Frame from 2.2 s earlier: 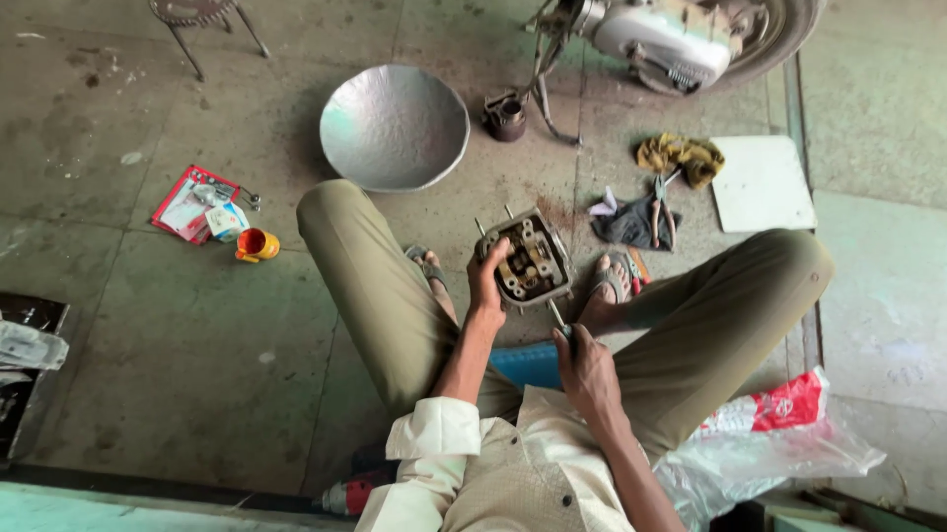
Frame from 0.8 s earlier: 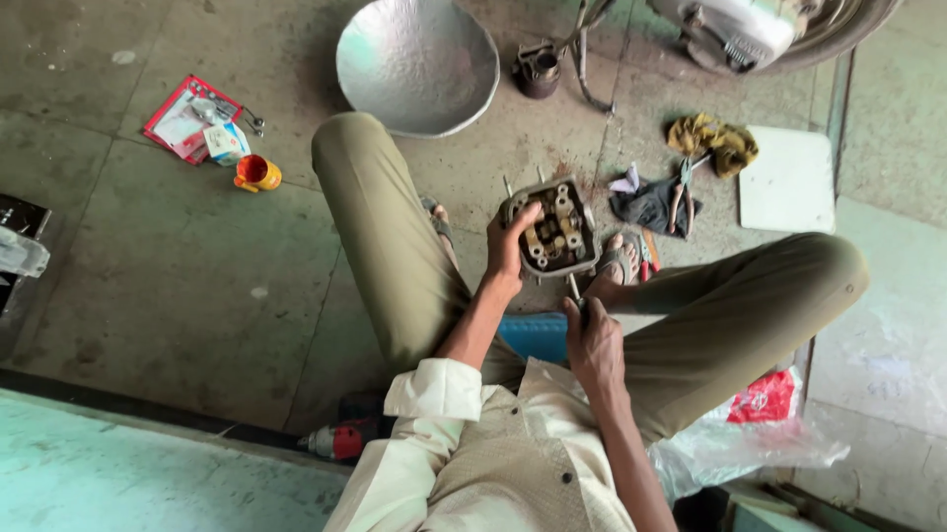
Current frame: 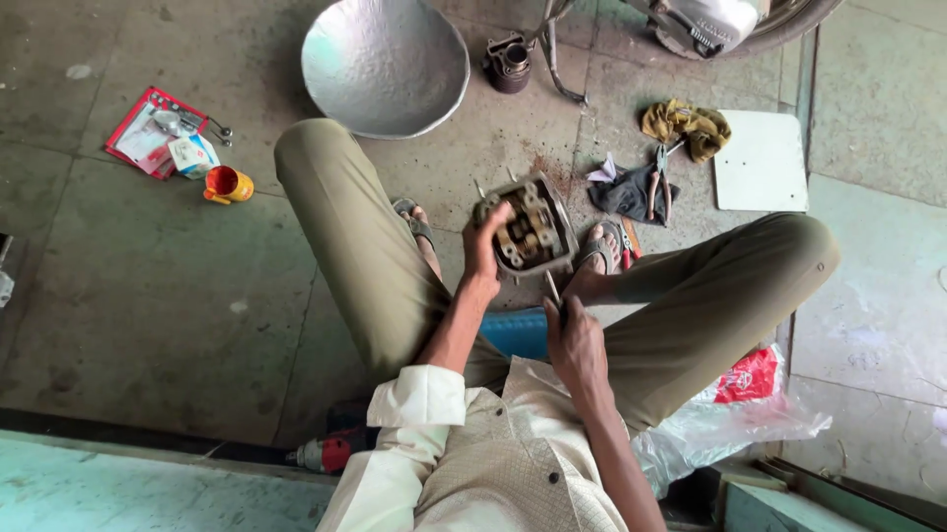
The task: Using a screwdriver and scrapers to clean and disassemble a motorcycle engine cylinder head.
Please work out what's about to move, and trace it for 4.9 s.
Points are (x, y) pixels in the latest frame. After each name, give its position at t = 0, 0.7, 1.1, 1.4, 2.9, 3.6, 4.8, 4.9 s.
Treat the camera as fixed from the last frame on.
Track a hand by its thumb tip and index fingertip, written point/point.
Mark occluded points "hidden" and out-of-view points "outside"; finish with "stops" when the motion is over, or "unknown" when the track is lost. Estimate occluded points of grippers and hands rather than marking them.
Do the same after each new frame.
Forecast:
metal engine cylinder head: (525, 226) (533, 224) (523, 220) (525, 220) (498, 211) (501, 202) (517, 200) (505, 200)
long teal-handled screwdriver: (558, 301) (563, 302) (553, 302) (558, 305) (626, 294) (575, 256) (611, 286) (612, 293)
left hand: (503, 204)/(508, 199) (507, 207)/(513, 201) (502, 204)/(512, 198) (499, 203)/(508, 198) (448, 211)/(504, 192) (448, 204)/(475, 184) (474, 199)/(485, 190) (470, 197)/(484, 187)
right hand: (552, 307)/(562, 310) (550, 305)/(557, 313) (547, 303)/(554, 318) (552, 306)/(553, 323) (648, 321)/(659, 298) (582, 262)/(577, 246) (624, 313)/(635, 311) (634, 324)/(645, 321)

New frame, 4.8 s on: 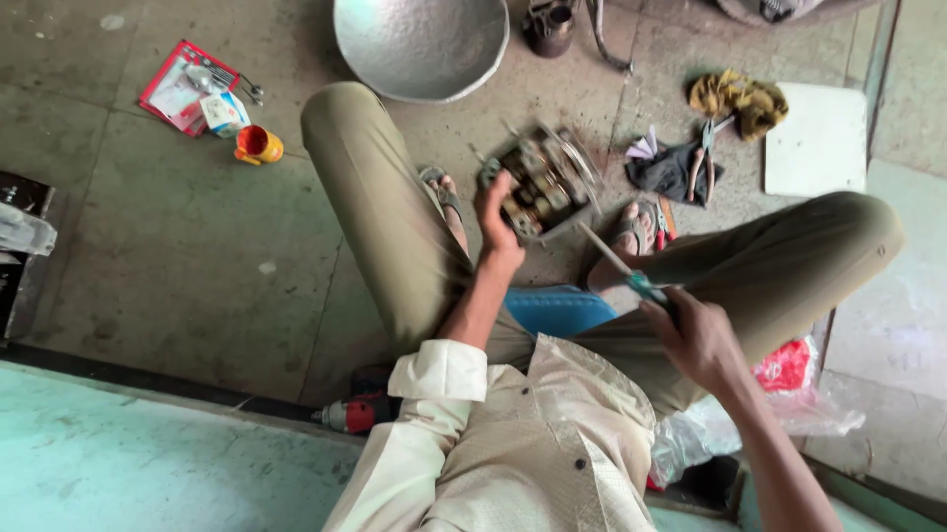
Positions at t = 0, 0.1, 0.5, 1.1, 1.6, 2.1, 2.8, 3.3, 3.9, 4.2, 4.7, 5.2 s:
metal engine cylinder head: (540, 183) (528, 183) (531, 182) (523, 190) (517, 188) (508, 203) (519, 206) (520, 201) (513, 197) (518, 193) (555, 216) (568, 193)
long teal-handled screwdriver: (633, 278) (634, 285) (671, 314) (910, 327) (934, 353) hidden hidden hidden hidden hidden hidden hidden
left hand: (496, 181)/(507, 172) (492, 179)/(507, 169) (471, 177)/(495, 163) (470, 180)/(500, 161) (467, 183)/(490, 161) (456, 203)/(469, 183) (474, 192)/(494, 179) (465, 193)/(481, 179) (460, 187)/(517, 172) (452, 180)/(493, 169) (536, 171)/(548, 173) (544, 132)/(550, 134)
right hand: (646, 306)/(657, 305) (655, 318)/(666, 315) (715, 362)/(732, 356) (827, 345)/(856, 308) (878, 339)/(879, 324) (720, 364)/(716, 357) (679, 350)/(690, 338) (646, 329)/(649, 313) (703, 334)/(710, 328) (754, 310)/(758, 307) (576, 213)/(593, 167) (596, 201)/(572, 179)

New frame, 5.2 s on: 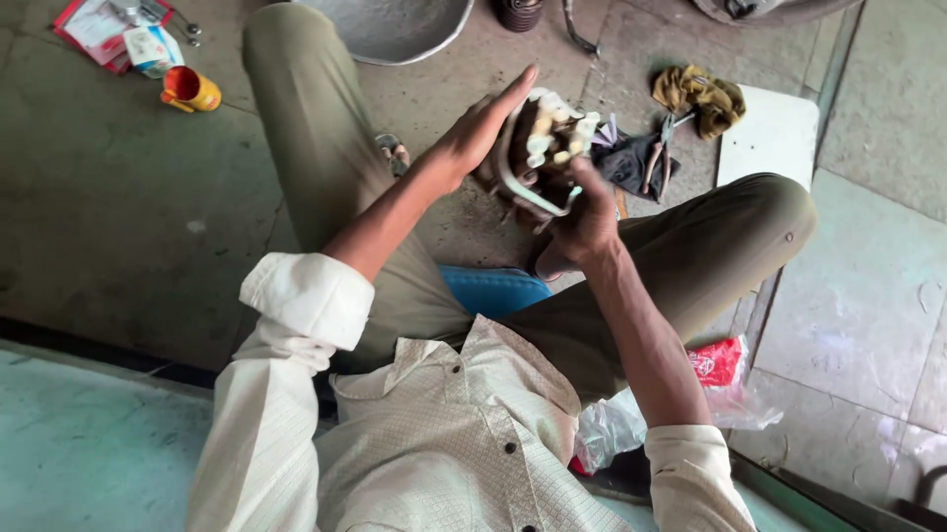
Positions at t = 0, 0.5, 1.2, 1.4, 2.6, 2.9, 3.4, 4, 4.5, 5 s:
metal engine cylinder head: (542, 152) (591, 106) (532, 145) (523, 146) (575, 125) (583, 135) (582, 138) (585, 149) stops
left hand: (520, 78)/(529, 87) (430, 114)/(502, 105) (457, 117)/(534, 103) (452, 127)/(519, 107) (544, 118)/(539, 85) (564, 139)/(545, 87) (558, 150)/(539, 102) (555, 155)/(533, 99) (555, 160)/(531, 101) (548, 179)/(522, 117)
right hand: (570, 160)/(548, 139) (618, 151)/(613, 111) (499, 203)/(600, 136) (494, 203)/(576, 129) (633, 130)/(578, 119) (644, 138)/(568, 133) (642, 137)/(560, 137) (650, 143)/(556, 144) (645, 153)/(553, 147) (662, 159)/(572, 131)

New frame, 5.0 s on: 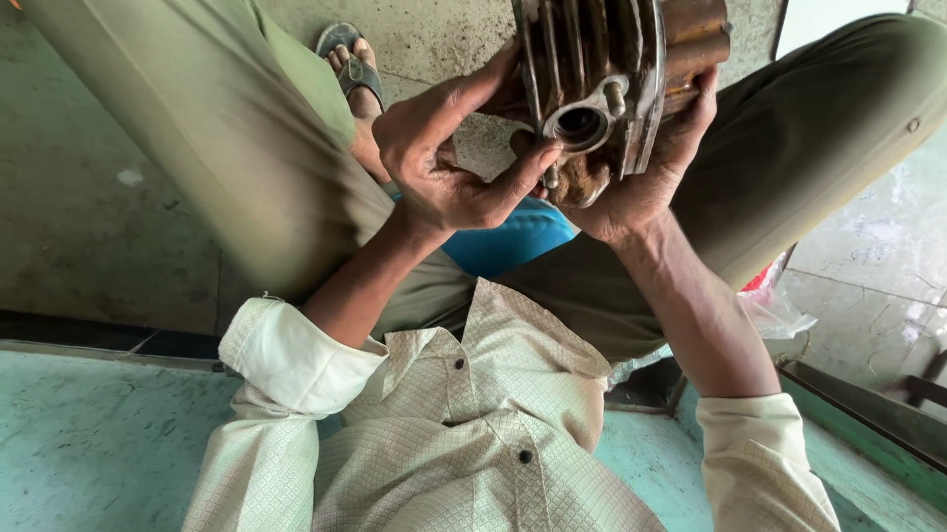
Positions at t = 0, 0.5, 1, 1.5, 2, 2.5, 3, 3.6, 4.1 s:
metal engine cylinder head: (614, 89) (582, 82) (578, 166) (570, 214) (571, 222) (569, 219) (562, 211) (588, 155) (627, 144)
left hand: (549, 145)/(503, 51) (497, 124)/(458, 18) (523, 280)/(559, 68) (523, 284)/(584, 172) (522, 286)/(584, 179) (520, 280)/(581, 175) (520, 284)/(575, 114) (533, 286)/(548, 84) (574, 246)/(571, 77)
right hand: (720, 90)/(582, 42) (704, 113)/(581, 67) (608, 211)/(664, 61) (649, 224)/(624, 155) (631, 245)/(642, 168) (620, 235)/(641, 166) (577, 258)/(629, 184) (650, 192)/(588, 109) (710, 111)/(636, 78)

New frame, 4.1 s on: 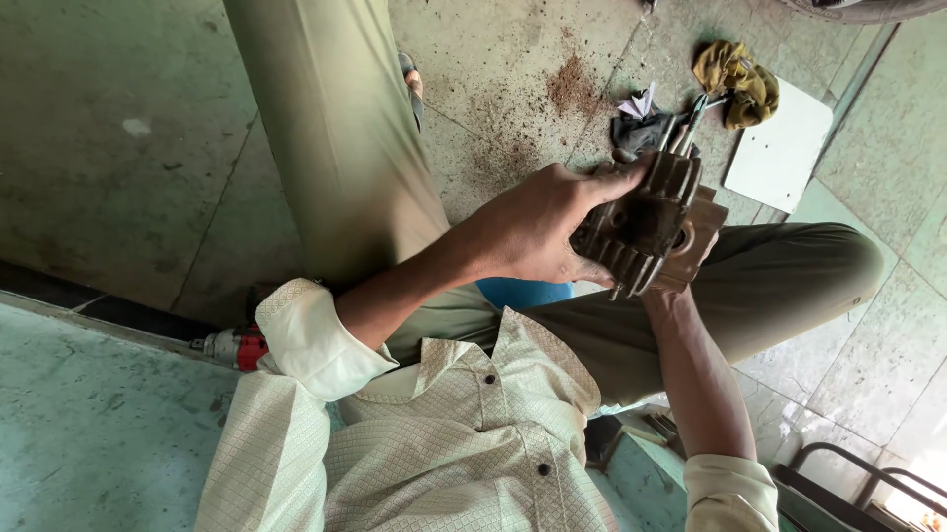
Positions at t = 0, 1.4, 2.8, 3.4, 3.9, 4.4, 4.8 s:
metal engine cylinder head: (651, 222) (633, 164) (492, 174) (495, 162) (460, 166) (462, 189) (456, 166)
long teal-handled screwdriver: hidden hidden hidden hidden (714, 336) (651, 345) (637, 303)
left hand: (612, 290)/(644, 162) (612, 210)/(593, 118) (460, 113)/(511, 99) (352, 18)/(437, 22) (403, 32)/(471, 69) (418, 118)/(473, 61) (405, 121)/(412, 82)
right hand: (706, 213)/(651, 173) (672, 190)/(628, 156) (648, 321)/(656, 316) (611, 303)/(612, 290) (720, 377)/(725, 355) (684, 399)/(673, 339) (656, 381)/(645, 296)

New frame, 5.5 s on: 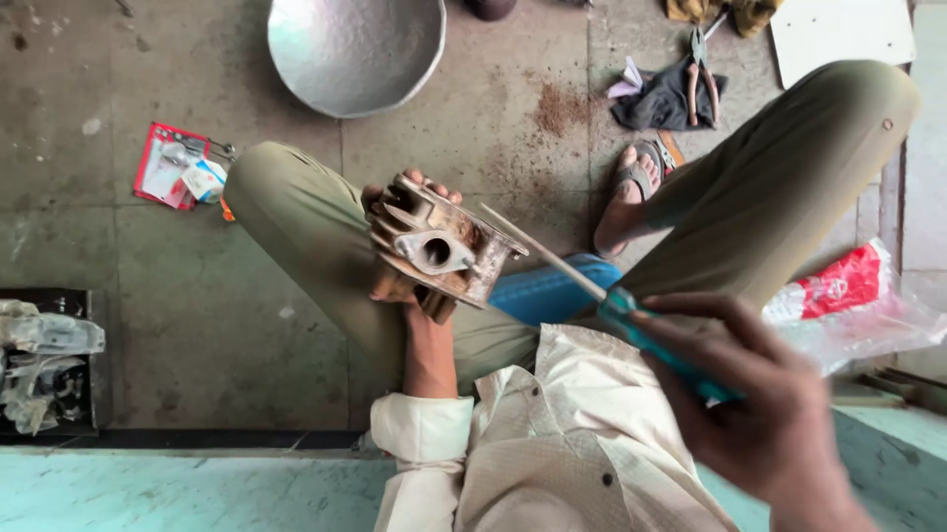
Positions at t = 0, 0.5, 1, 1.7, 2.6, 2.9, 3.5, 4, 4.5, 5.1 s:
metal engine cylinder head: (440, 248) (469, 233) (475, 229) (510, 198) (461, 221) (422, 223) (435, 219) (565, 223) (567, 186) (572, 178)
long teal-handled screwdriver: (604, 297) (650, 243) (604, 222) (594, 97) (614, 309) (538, 308) (579, 302) (633, 213) (650, 182) (658, 175)
left hand: (377, 191)/(411, 187) (411, 255)/(409, 199) (426, 265)/(428, 171) (470, 224)/(490, 181) (492, 273)/(480, 200) (466, 254)/(476, 197) (424, 252)/(434, 194) (536, 259)/(538, 246) (548, 181)/(530, 164) (453, 221)/(504, 161)
right hand: (651, 357)/(641, 314) (783, 218)/(794, 168) (839, 243)/(890, 124) (646, 28)/(599, 82) (549, 232)/(532, 234) (501, 236)/(499, 231) (528, 229)/(541, 200) (589, 149)/(579, 157) (615, 144)/(580, 142) (608, 144)/(594, 140)

